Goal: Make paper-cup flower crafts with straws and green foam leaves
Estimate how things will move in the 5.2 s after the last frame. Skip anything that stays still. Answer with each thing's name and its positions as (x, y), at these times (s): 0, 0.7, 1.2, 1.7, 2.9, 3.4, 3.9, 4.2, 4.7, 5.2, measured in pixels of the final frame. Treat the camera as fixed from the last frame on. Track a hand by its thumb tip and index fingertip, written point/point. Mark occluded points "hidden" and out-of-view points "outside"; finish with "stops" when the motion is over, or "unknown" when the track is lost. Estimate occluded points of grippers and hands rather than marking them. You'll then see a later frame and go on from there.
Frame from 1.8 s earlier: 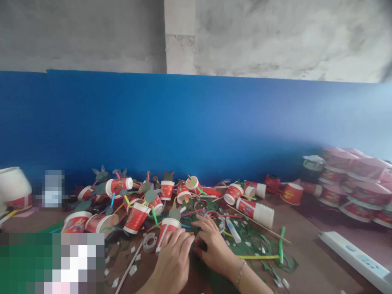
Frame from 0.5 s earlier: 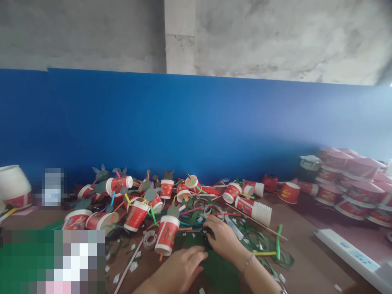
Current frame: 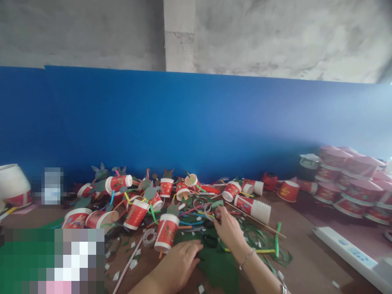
thin white tape roll: (217, 209) (213, 211) (213, 211) (213, 211) (213, 211) (213, 211) (213, 211) (213, 211) (212, 211) (205, 212)
small round green foam cutout: hidden hidden hidden hidden (197, 257) (196, 255) (195, 252) (195, 251) (194, 243) (195, 234)
left hand: (195, 261)/(204, 251) (191, 249)/(198, 243) (192, 253)/(199, 242) (203, 273)/(204, 258) (202, 266)/(205, 252) (197, 256)/(200, 247) (198, 258)/(202, 245) (199, 258)/(203, 248) (199, 248)/(195, 238) (198, 232)/(201, 231)
right hand: (218, 219)/(215, 212) (216, 238)/(205, 227) (216, 237)/(205, 225) (212, 234)/(206, 227) (229, 213)/(227, 216) (220, 222)/(214, 215) (219, 215)/(215, 216) (221, 212)/(217, 213) (219, 219)/(214, 217) (207, 218)/(207, 221)

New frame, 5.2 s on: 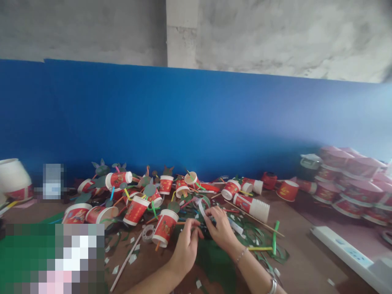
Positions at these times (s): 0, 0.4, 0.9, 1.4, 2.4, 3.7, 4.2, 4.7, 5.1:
left hand: (197, 229)/(200, 228) (196, 224)/(191, 205) (198, 228)/(201, 210) (195, 225)/(198, 211) (194, 224)/(197, 228) (189, 215)/(195, 217) (189, 214)/(198, 220) (188, 213)/(198, 214) unknown
right hand: (206, 215)/(205, 219) (204, 217)/(201, 219) (202, 221)/(199, 225) (202, 222)/(201, 228) (200, 224)/(203, 235) (214, 220)/(207, 217) (204, 216)/(205, 222) (208, 221)/(206, 225) (198, 227)/(197, 231)

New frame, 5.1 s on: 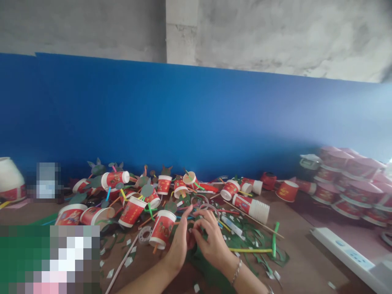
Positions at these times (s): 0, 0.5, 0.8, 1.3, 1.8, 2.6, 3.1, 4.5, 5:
small round green foam cutout: (192, 229) (193, 230) (194, 229) (198, 222) stops
right hand: (197, 228)/(196, 233) (199, 228)/(196, 231) (199, 228)/(197, 218) (199, 220)/(200, 226) (200, 216)/(201, 225) (199, 222)/(195, 226) (199, 222)/(195, 227) (200, 219)/(201, 225) (200, 218)/(202, 226)

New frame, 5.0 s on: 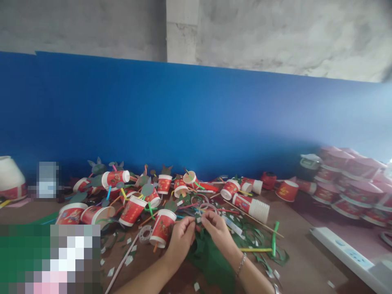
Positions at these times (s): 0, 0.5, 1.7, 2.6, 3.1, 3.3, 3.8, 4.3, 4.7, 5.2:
red paper cup craft with straws and green foam top: (163, 229) (163, 229) (163, 229) (163, 229) (163, 229) (163, 229) (166, 223) (172, 216) (179, 223) (185, 227)
left hand: (197, 221)/(198, 229) (194, 219)/(194, 225) (195, 221)/(196, 226) (195, 221)/(194, 227) (195, 223)/(194, 230) (196, 221)/(195, 230) (169, 225)/(159, 205) (178, 214)/(157, 197) (186, 222)/(167, 204) (190, 227)/(174, 207)
right hand: (200, 217)/(202, 225) (202, 218)/(200, 220) (203, 217)/(200, 221) (199, 217)/(200, 224) (199, 223)/(197, 217) (200, 222)/(200, 225) (202, 214)/(204, 218) (202, 215)/(204, 217) (203, 213)/(203, 213) (207, 211)/(204, 212)

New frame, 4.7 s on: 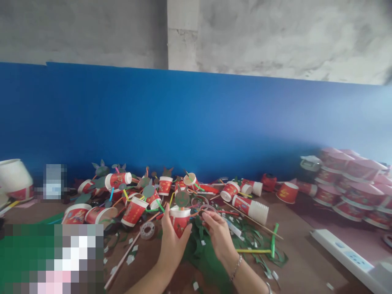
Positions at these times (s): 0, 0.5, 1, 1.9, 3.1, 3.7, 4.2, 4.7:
red paper cup craft with straws and green foam top: (179, 223) (185, 227) (186, 228) (189, 230) stops
left hand: (186, 222)/(168, 205) (190, 227)/(175, 208) (191, 228)/(176, 207) (193, 232)/(178, 208) (191, 232)/(176, 208) (193, 235)/(179, 210) (190, 232)/(176, 209) (193, 235)/(178, 209)
right hand: (203, 214)/(203, 214) (206, 212)/(204, 213) (208, 211)/(205, 213) (203, 212)/(201, 217) (202, 212)/(201, 222) stops

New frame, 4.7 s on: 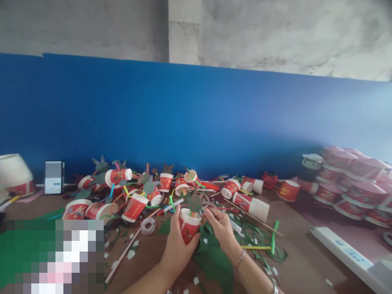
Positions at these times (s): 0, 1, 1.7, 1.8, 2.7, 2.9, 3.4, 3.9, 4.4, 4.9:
red paper cup craft with straws and green foam top: (189, 227) (198, 227) (192, 225) (193, 228) (189, 247) (189, 247) (192, 243) (188, 228) (172, 216) (161, 234)
small round green foam cutout: (203, 216) hidden (208, 214) (209, 213) hidden hidden hidden hidden hidden (182, 233)
left hand: (194, 231)/(179, 206) (179, 215)/(184, 207) (174, 214)/(176, 207) (175, 214)/(178, 208) (180, 219)/(186, 222) (182, 219)/(189, 218) (183, 217)/(187, 212) (188, 199)/(193, 205) (170, 192)/(172, 197) (163, 201)/(168, 193)
right hand: (205, 209)/(202, 220) (200, 218)/(197, 209) (209, 207)/(206, 209) (210, 207)/(209, 211) (198, 216)/(199, 225) (198, 217)/(201, 224) (201, 217)/(205, 224) (198, 207)/(201, 212) (196, 197)/(190, 192) (204, 223)/(197, 224)

